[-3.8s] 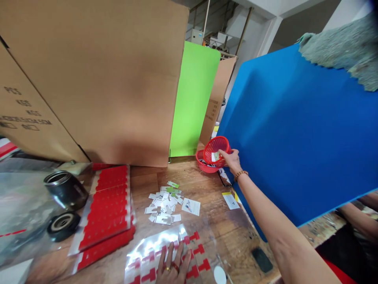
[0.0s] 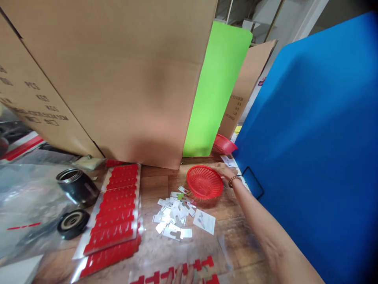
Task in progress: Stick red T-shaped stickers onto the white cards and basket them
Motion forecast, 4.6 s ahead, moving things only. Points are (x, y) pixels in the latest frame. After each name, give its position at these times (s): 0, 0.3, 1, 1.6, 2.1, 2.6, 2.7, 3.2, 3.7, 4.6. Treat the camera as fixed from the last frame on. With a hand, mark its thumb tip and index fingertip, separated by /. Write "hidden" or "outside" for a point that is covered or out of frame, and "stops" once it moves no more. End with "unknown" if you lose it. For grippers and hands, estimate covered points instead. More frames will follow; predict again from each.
red plastic basket: (205, 182) (202, 187) (229, 196) (230, 198) stops
right hand: (215, 160)/(214, 161) (214, 178)/(216, 181) (251, 209)/(256, 204) (213, 245)/(211, 227) (239, 230)/(246, 221) (246, 221)/(246, 213) (246, 221)/(245, 213) (193, 211)/(190, 209) (186, 196)/(185, 194) (196, 231)/(191, 228)

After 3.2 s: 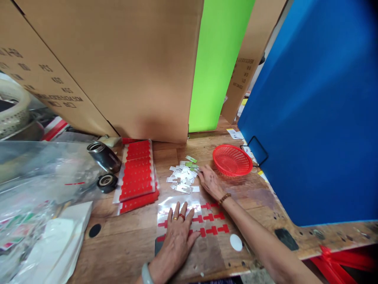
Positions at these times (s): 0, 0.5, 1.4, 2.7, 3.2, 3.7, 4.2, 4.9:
small white card: hidden hidden (196, 182) (197, 202) (197, 202) (196, 202) (190, 217) (192, 218)
red T-shaped sticker: (215, 205) (215, 205) (215, 205) (215, 205) (212, 204) (218, 206) (199, 217) (199, 217)
left hand: (194, 231)/(194, 210) (192, 232)/(192, 210) (189, 223)/(187, 206) (201, 200)/(198, 200) (201, 202)/(197, 198) (199, 204)/(197, 199) (191, 220)/(192, 212) (195, 222)/(196, 213)
right hand: (200, 173)/(197, 172) (193, 163)/(192, 162) (202, 184)/(198, 183) (217, 202)/(213, 203) (217, 204)/(216, 209) (223, 207)/(222, 211) (203, 216)/(206, 219) (201, 218)/(203, 220)

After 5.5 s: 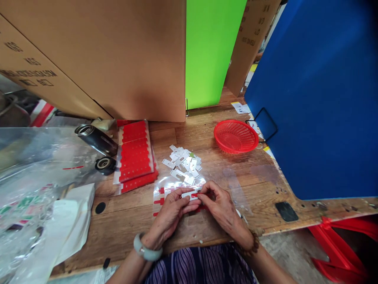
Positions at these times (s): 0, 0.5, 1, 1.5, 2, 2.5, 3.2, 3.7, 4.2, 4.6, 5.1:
small white card: (191, 195) (189, 196) (187, 194) (187, 195) (186, 195) (226, 146) (229, 138) stops
small white card: hidden hidden hidden hidden hidden hidden (193, 170) (189, 189) (198, 192) (199, 190) (201, 187)
red T-shaped sticker: (196, 195) (194, 195) (194, 194) (194, 195) (194, 195) (229, 151) hidden hidden hidden hidden hidden
left hand: (193, 198)/(193, 190) (197, 197)/(192, 191) (196, 196)/(190, 189) (196, 197)/(190, 190) (193, 197)/(188, 190) (192, 195)/(189, 193) (195, 195)/(190, 193) (195, 187)/(193, 190) (203, 193)/(200, 194) (206, 190)/(202, 190) (208, 189)/(204, 184)
right hand: (201, 194)/(201, 196) (200, 195)/(200, 197) (200, 195)/(200, 197) (201, 194)/(199, 195) (204, 188)/(204, 180) (228, 155)/(228, 158) (197, 173)/(201, 174) (195, 193)/(198, 196) (221, 189)/(219, 192) (223, 190)/(216, 189) (223, 189)/(217, 188)

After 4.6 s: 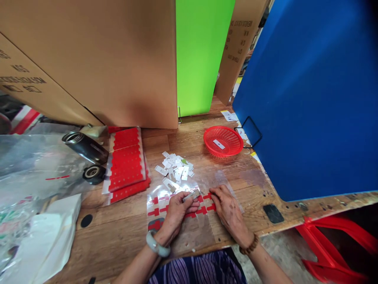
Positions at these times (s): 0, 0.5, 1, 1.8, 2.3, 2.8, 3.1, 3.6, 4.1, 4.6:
small white card: (191, 196) (193, 193) (192, 193) (191, 198) (187, 203) (187, 203) (188, 203) (187, 202) (188, 199) (186, 202)
red T-shaped sticker: (207, 196) (207, 195) (207, 196) (203, 200) (193, 203) stops
left hand: (197, 196)/(194, 196) (199, 195)/(196, 190) (197, 195)/(195, 189) (195, 205)/(193, 193) (192, 209)/(191, 197) (192, 209)/(192, 197) (193, 209)/(192, 197) (195, 203)/(191, 197) (196, 199)/(192, 195) (194, 202)/(190, 196)
right hand: (214, 195)/(208, 194) (214, 194)/(209, 193) (214, 196)/(213, 202) (208, 200)/(211, 202) (198, 202)/(199, 204) stops

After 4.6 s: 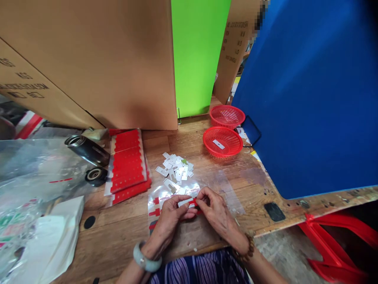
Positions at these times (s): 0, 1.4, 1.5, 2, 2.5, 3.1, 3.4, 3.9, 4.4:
small white card: (187, 202) (182, 201) (183, 201) (181, 201) (182, 203) (216, 155) (218, 143) stops
small white card: hidden hidden hidden hidden hidden hidden hidden (180, 190) (185, 179)
red T-shaped sticker: (193, 202) (191, 199) (191, 199) (189, 199) (189, 200) (216, 160) hidden hidden hidden
left hand: (194, 202)/(190, 197) (188, 203)/(186, 196) (189, 203)/(186, 196) (188, 200)/(185, 195) (190, 200)/(186, 196) (187, 198)/(185, 196) (190, 202)/(188, 203) (188, 202)/(186, 204) (187, 200)/(185, 201)
right hand: (199, 200)/(198, 203) (195, 194)/(192, 196) (189, 200)/(189, 196) (189, 202)/(189, 195) (191, 196)/(191, 197) (217, 162)/(219, 162) (193, 172)/(194, 168) (186, 192)/(182, 191) (187, 183)/(190, 181)

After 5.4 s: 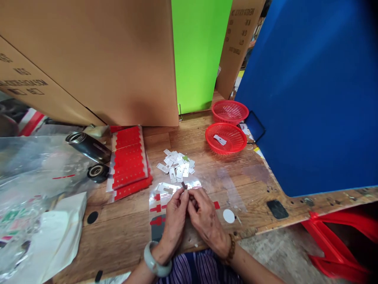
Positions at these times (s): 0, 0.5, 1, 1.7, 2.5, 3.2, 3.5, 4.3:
small white card: (184, 187) (191, 194) (198, 196) (198, 195) (196, 194) (189, 204) stops
red T-shaped sticker: (216, 205) (216, 205) (214, 206) (214, 207) (216, 213) (195, 205) stops
left hand: (189, 192)/(190, 191) (196, 195)/(195, 198) (203, 198)/(198, 195) (203, 197)/(200, 194) (202, 196)/(198, 192) (196, 211)/(196, 200) (195, 210)/(196, 199) (196, 205)/(193, 199)
right hand: (189, 201)/(183, 198) (219, 202)/(216, 204) (221, 204)/(216, 205) (223, 210)/(224, 216) (223, 209)/(225, 214) (199, 202)/(200, 205) stops

